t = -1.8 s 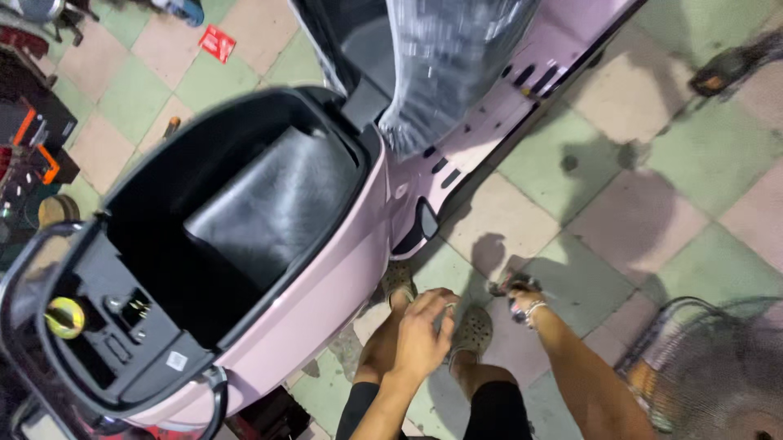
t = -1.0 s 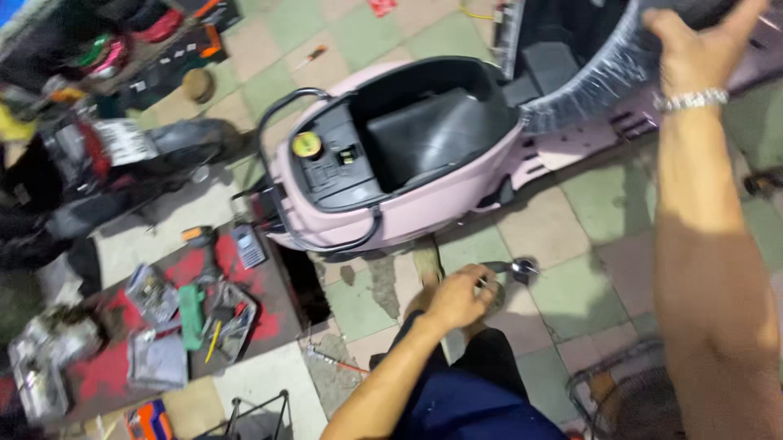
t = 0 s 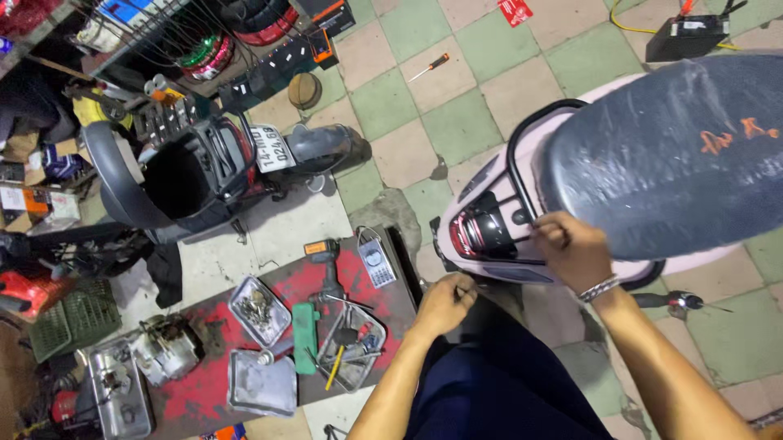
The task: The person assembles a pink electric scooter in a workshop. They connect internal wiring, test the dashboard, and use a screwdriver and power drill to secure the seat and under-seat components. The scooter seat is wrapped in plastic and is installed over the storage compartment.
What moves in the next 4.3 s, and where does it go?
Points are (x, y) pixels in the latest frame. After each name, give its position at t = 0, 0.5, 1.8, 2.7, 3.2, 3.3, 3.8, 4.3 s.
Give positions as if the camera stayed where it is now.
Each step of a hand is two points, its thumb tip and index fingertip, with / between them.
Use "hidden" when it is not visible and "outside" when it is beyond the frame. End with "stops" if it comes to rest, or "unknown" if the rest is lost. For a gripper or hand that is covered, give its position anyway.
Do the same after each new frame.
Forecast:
red-handled jumper clamp: hidden hidden hidden (732, 103) (736, 88) (736, 91) (732, 98) (715, 95)
black-handled jumper clamp: hidden hidden hidden (769, 108) (773, 125) (770, 128) outside outside
red battery connector with wires: hidden hidden outside outside (782, 96) outside (780, 99) (778, 98)
left hand: (473, 296)/(470, 287) (397, 188)/(396, 182) outside (753, 73)/(766, 85) (750, 119)/(749, 120) (747, 122)/(745, 121) (755, 107)/(759, 105) outside
right hand: (543, 230)/(540, 222) (404, 169)/(406, 158) outside/(692, 10) (735, 94)/(739, 91) (747, 95)/(744, 83) (749, 91)/(746, 83) (745, 88)/(744, 85) (728, 82)/(728, 78)

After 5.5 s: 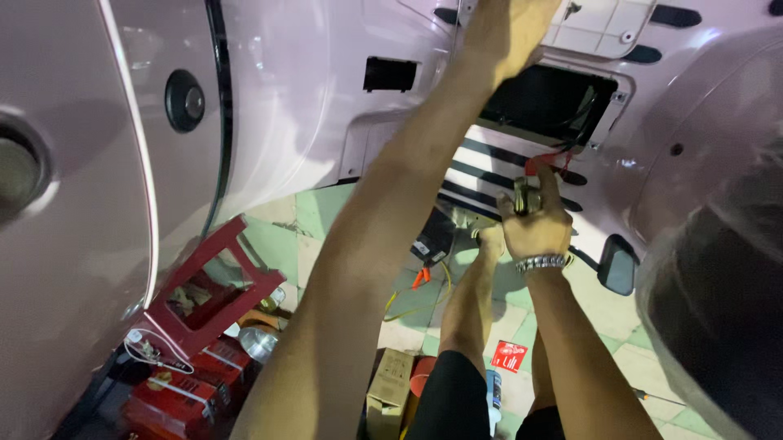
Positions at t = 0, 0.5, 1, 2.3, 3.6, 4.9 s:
red-handled jumper clamp: (533, 198) (550, 187) (550, 182) (543, 181) (469, 284) (477, 284)
black-handled jumper clamp: (520, 197) (537, 188) (535, 182) (530, 180) (483, 276) (495, 267)
small metal screws: hidden hidden hidden (527, 27) hidden (460, 159)
left hand: (543, 37)/outside outside outside outside/(548, 2) (458, 176)/(456, 158) (377, 256)/(349, 252)
right hand: (503, 199)/(538, 168) (516, 192)/(544, 163) (514, 183)/(542, 163) (511, 186)/(548, 163) (466, 281)/(472, 281) (478, 273)/(474, 276)

